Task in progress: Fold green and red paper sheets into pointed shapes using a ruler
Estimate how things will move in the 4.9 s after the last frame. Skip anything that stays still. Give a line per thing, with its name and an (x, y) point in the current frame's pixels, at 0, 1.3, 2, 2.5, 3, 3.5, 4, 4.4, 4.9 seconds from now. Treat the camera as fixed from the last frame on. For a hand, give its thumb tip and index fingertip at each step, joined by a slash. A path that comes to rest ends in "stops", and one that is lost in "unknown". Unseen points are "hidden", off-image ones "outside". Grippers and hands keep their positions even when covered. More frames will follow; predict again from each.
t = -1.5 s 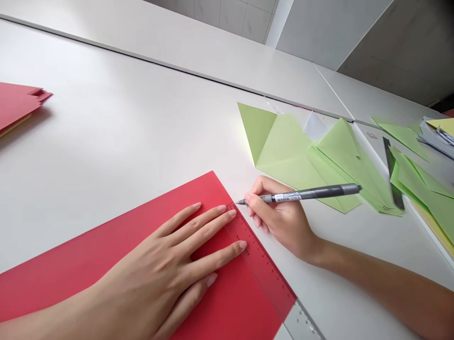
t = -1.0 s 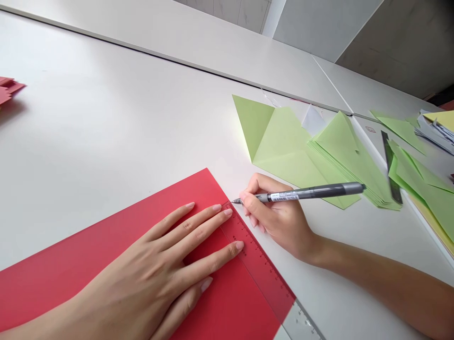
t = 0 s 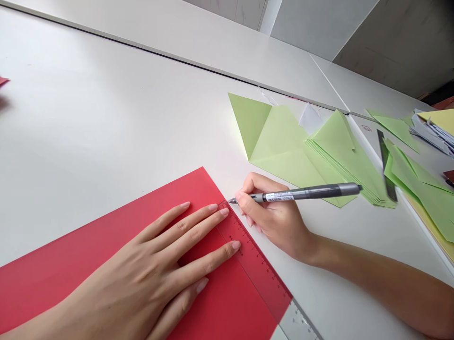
red paper sheet: (150, 272) outside outside outside (119, 321) (151, 301) (148, 327) outside outside
clear plastic ruler: (280, 299) (291, 332) (286, 323) (282, 329) outside (234, 308) (234, 326) (246, 322) (251, 328)
grey pen: (295, 195) (281, 181) (292, 189) stops
left hand: (194, 286)/(231, 251) (199, 278)/(240, 253) (199, 260)/(213, 212) (183, 239)/(191, 189) (194, 220)/(189, 189) (190, 216)/(180, 197) (164, 238)/(167, 202) (157, 282)/(147, 205) outside/(188, 316)
right hand: (238, 196)/(253, 213) (270, 163)/(258, 167) outside outside outside outside outside outside outside

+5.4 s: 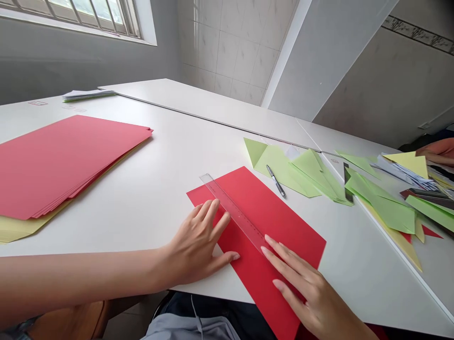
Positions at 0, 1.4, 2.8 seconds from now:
red paper sheet: (259, 236) (247, 212) (246, 212)
clear plastic ruler: (250, 230) (232, 220) (232, 219)
left hand: (239, 251)/(227, 218) (210, 225)/(215, 194) (210, 225)/(216, 192)
right hand: (280, 278)/(263, 248) (237, 233)/(224, 211) (238, 230)/(223, 210)

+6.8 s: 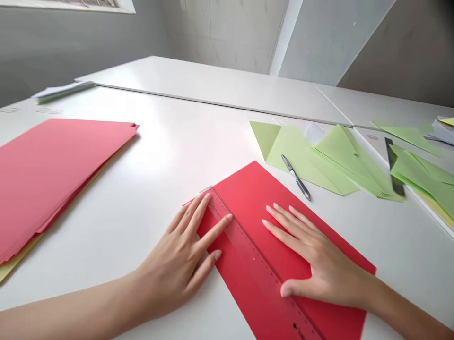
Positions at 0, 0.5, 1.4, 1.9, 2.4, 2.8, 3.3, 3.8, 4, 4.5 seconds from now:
red paper sheet: (273, 250) (269, 245) (267, 242) (268, 244) (274, 244) (274, 249) (277, 269) (278, 271) (278, 271) (282, 272)
clear plastic ruler: (255, 263) (249, 255) (249, 253) (247, 251) (248, 254) (250, 258) (254, 264) (254, 267) (254, 265) (257, 264)
right hand: (278, 289)/(264, 223) (279, 292)/(263, 226) (280, 291)/(262, 226) (270, 231)/(264, 195) (258, 159)/(255, 166) (256, 170)/(251, 167) (270, 218)/(244, 216) (270, 223)/(246, 223) (270, 224)/(247, 224) (270, 226)/(248, 228)

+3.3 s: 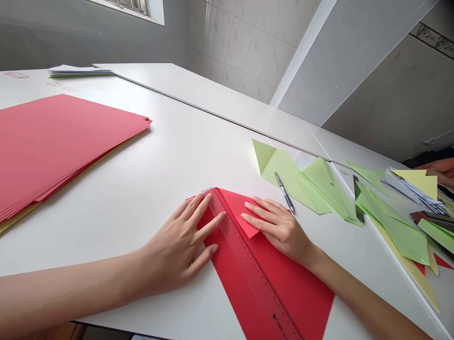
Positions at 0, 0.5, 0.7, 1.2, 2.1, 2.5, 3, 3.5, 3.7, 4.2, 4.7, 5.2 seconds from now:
left hand: (213, 243)/(226, 215) (215, 242)/(229, 214) (215, 242)/(229, 216) (215, 241)/(233, 216) (217, 242)/(240, 214) stops
right hand: (263, 222)/(242, 216) (262, 227)/(242, 224) (262, 227)/(242, 225) (262, 229)/(243, 228) (264, 239)/(249, 240) (265, 237)/(253, 238) (263, 235)/(254, 235) (264, 236)/(254, 236) (264, 236)/(255, 238) (265, 239)/(260, 243) (268, 227)/(268, 236) (263, 228)/(265, 242)

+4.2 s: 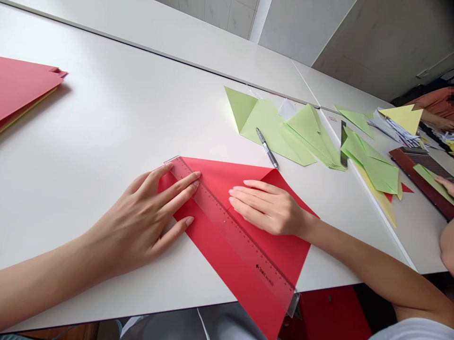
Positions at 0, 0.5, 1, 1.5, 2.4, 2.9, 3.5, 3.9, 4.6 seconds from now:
red paper sheet: (248, 227) (246, 228) (246, 228) (246, 227) (246, 229) (241, 234) (242, 230) (243, 231) (238, 231)
clear plastic ruler: (227, 226) (225, 226) (225, 224) (225, 224) (225, 225) (219, 231) (221, 230) stops
left hand: (187, 220)/(207, 184) (186, 220)/(207, 184) (188, 220)/(207, 184) (186, 218)/(203, 186) (187, 219)/(206, 186) (185, 220)/(195, 193) (186, 223)/(193, 200) (183, 221)/(194, 192) (181, 220)/(197, 185)
right hand: (239, 205)/(234, 210) (242, 192)/(244, 201) (238, 194)/(240, 207) (237, 195)/(241, 202) (236, 195)/(241, 212) (199, 186)/(191, 166) (178, 181)/(175, 160) (187, 179)/(180, 162) (178, 182)/(178, 157)

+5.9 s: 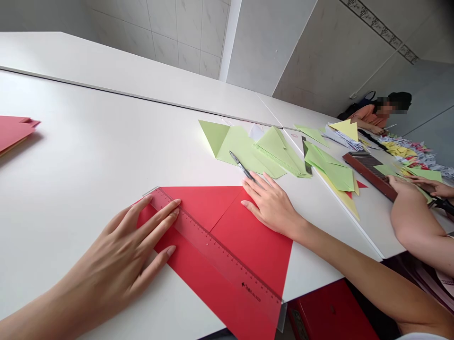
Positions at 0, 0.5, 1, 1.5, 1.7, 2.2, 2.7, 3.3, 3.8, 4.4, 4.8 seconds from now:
red paper sheet: (227, 249) (226, 248) (227, 250) (227, 249) (225, 242) (223, 235) (225, 237) (229, 237) stops
left hand: (163, 249)/(182, 212) (159, 247)/(179, 212) (169, 251)/(184, 209) (162, 247)/(180, 209) (159, 248)/(179, 212) (160, 249)/(176, 214) (164, 252)/(180, 215) (171, 258)/(181, 218) stops
right hand: (242, 201)/(239, 183) (243, 201)/(243, 178) (237, 205)/(232, 185) (250, 198)/(239, 190) (250, 188)/(237, 186) (236, 179)/(237, 179) (227, 180)/(226, 179) (207, 176)/(223, 183) (209, 176)/(212, 184) (209, 176)/(212, 186) (212, 178)/(207, 178)

